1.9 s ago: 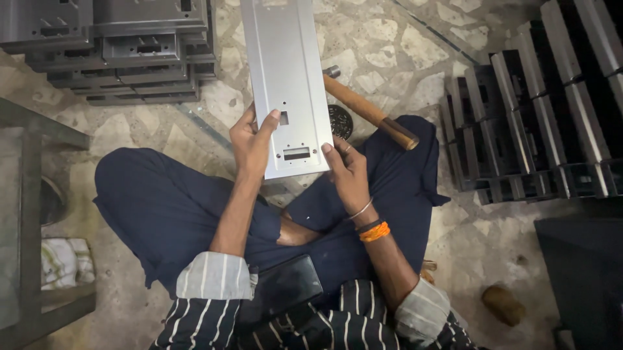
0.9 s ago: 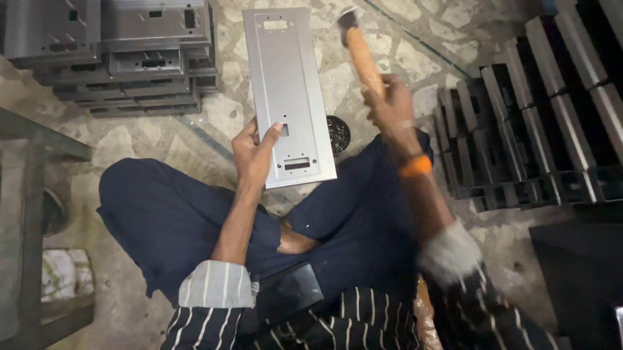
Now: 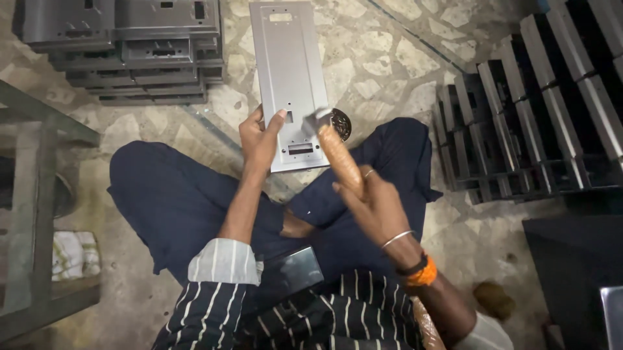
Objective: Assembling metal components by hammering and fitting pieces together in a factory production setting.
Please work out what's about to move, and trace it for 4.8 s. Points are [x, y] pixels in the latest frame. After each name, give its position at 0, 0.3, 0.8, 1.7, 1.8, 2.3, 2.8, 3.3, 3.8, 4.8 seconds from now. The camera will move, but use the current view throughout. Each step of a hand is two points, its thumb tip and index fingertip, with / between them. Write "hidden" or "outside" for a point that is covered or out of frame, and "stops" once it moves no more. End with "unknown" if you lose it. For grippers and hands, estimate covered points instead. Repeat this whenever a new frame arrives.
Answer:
silver sheet-metal panel with cutouts: [290, 86] [293, 86] [289, 90] [291, 85] [291, 88] [290, 80] [289, 83] [294, 85] [293, 84] [290, 70]
wooden-handled hammer: [346, 167] [378, 133] [343, 162] [335, 154] [363, 131] [342, 140] [330, 163] [329, 170] [363, 105] [364, 100]
left hand: [283, 114]/[280, 105] [283, 114]/[280, 104] [283, 113]/[279, 102] [284, 113]/[280, 105] [283, 113]/[280, 103] [283, 113]/[279, 102] [286, 112]/[283, 104] [286, 111]/[283, 103] [285, 111]/[281, 101] [260, 106]/[275, 113]
right hand: [338, 186]/[352, 180] [358, 151]/[375, 147] [333, 182]/[351, 179] [331, 178]/[351, 177] [344, 159]/[361, 155] [334, 169]/[347, 175] [324, 182]/[348, 183] [325, 189]/[346, 187] [351, 93]/[354, 103] [321, 101]/[320, 101]

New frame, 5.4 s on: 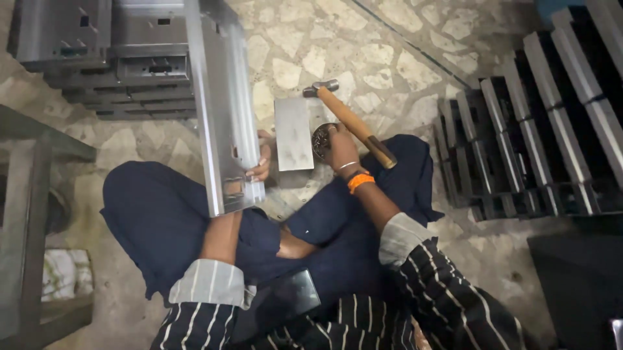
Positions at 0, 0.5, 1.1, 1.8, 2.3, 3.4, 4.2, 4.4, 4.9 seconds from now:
silver sheet-metal panel with cutouts: [224, 102] [228, 105] [228, 104] [229, 107] [234, 104] [234, 103] [238, 99] [259, 99] [301, 101]
left hand: [233, 140]/[265, 134] [232, 139]/[265, 145] [232, 138]/[265, 145] [230, 141]/[264, 147] [235, 138]/[269, 146] [235, 140]/[267, 146] [238, 141]/[269, 145] [239, 128]/[262, 131] [270, 130]/[274, 118]
right hand: [325, 148]/[328, 132] [326, 145]/[324, 137] [331, 139]/[335, 137] [312, 167]/[310, 161] [298, 169]/[294, 165] [298, 141]/[292, 134] [298, 139]/[297, 118] [305, 147]/[304, 138] [325, 148]/[323, 142]

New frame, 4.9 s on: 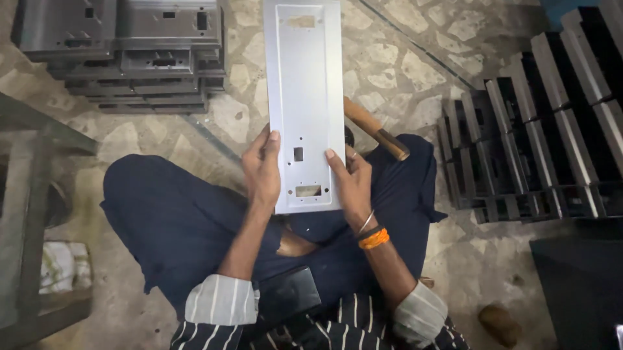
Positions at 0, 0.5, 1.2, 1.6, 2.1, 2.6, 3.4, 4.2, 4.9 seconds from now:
wooden-handled hammer: [365, 120] [365, 120] [365, 120] [365, 120] [365, 120] [365, 120] [365, 120] [356, 118] [351, 148]
right hand: [331, 153]/[328, 146] [333, 151]/[330, 141] [328, 152]/[327, 145] [328, 151]/[327, 143] [326, 143]/[324, 139] [326, 144]/[323, 142] [328, 144]/[322, 145] [348, 116]/[352, 107] [346, 165]/[357, 160]

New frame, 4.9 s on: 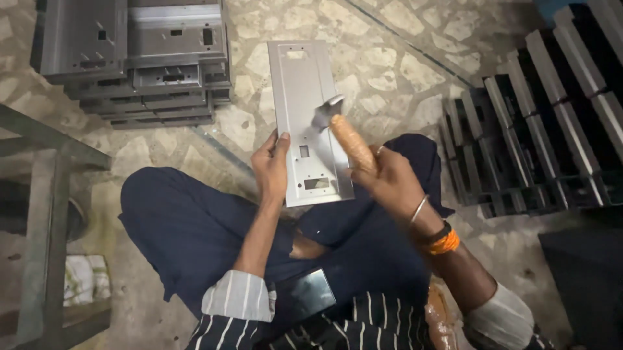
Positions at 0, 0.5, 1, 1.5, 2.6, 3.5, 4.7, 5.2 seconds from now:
wooden-handled hammer: [358, 154] [342, 152] [338, 156] [393, 132] [358, 165] [353, 162] [356, 119] [365, 125]
right hand: [353, 171]/[363, 165] [335, 170]/[356, 167] [338, 165]/[355, 156] [374, 144]/[382, 118] [347, 177]/[358, 162] [339, 178]/[362, 174] [354, 131]/[352, 120] [335, 98]/[328, 112]

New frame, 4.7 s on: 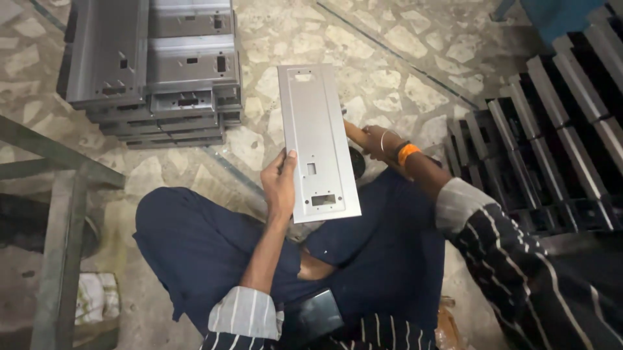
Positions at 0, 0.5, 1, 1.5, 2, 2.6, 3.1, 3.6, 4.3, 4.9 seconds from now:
silver sheet-metal panel with cutouts: [316, 142] [317, 142] [286, 110] [353, 131] [321, 133] [258, 156] [263, 171] [263, 168] [266, 165] [269, 164]
wooden-handled hammer: [362, 138] [369, 144] [377, 151] stops
left hand: [293, 154]/[293, 146] [292, 153]/[294, 148] [269, 168]/[314, 148] [336, 163]/[316, 129] [242, 152]/[291, 125] [274, 166]/[283, 143] [253, 172]/[289, 157] [257, 170]/[289, 153] [265, 182]/[288, 162] [269, 187]/[287, 159]
right hand: [360, 150]/[358, 138] [340, 120]/[333, 132] [339, 121]/[331, 77] [395, 178]/[363, 182] [368, 202]/[359, 171] [349, 159]/[348, 157] [341, 178]/[335, 162] [337, 174]/[333, 157] [344, 167]/[341, 160] [339, 162]/[340, 155]

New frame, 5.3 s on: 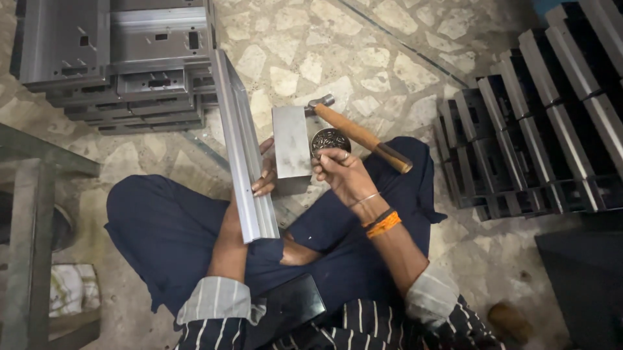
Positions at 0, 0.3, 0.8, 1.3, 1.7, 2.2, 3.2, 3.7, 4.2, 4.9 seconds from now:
silver sheet-metal panel with cutouts: [245, 148] [247, 146] [248, 146] [245, 146] [242, 149] [235, 148] [233, 147] [232, 149] [241, 135] [301, 72]
left hand: [251, 159]/[271, 138] [250, 157]/[270, 141] [256, 158]/[271, 142] [253, 158]/[269, 143] [245, 156]/[270, 142] [238, 158]/[268, 144] [238, 156]/[269, 147] [240, 158]/[269, 150] [247, 151]/[265, 141] [285, 79]/[278, 75]
right hand: [324, 159]/[319, 155] [303, 176]/[301, 169] [292, 172]/[291, 167] [296, 175]/[301, 167] [291, 177]/[282, 175] [289, 175]/[290, 154] [302, 174]/[300, 159] [305, 176]/[304, 159] [313, 191]/[314, 189] [344, 143]/[336, 133]

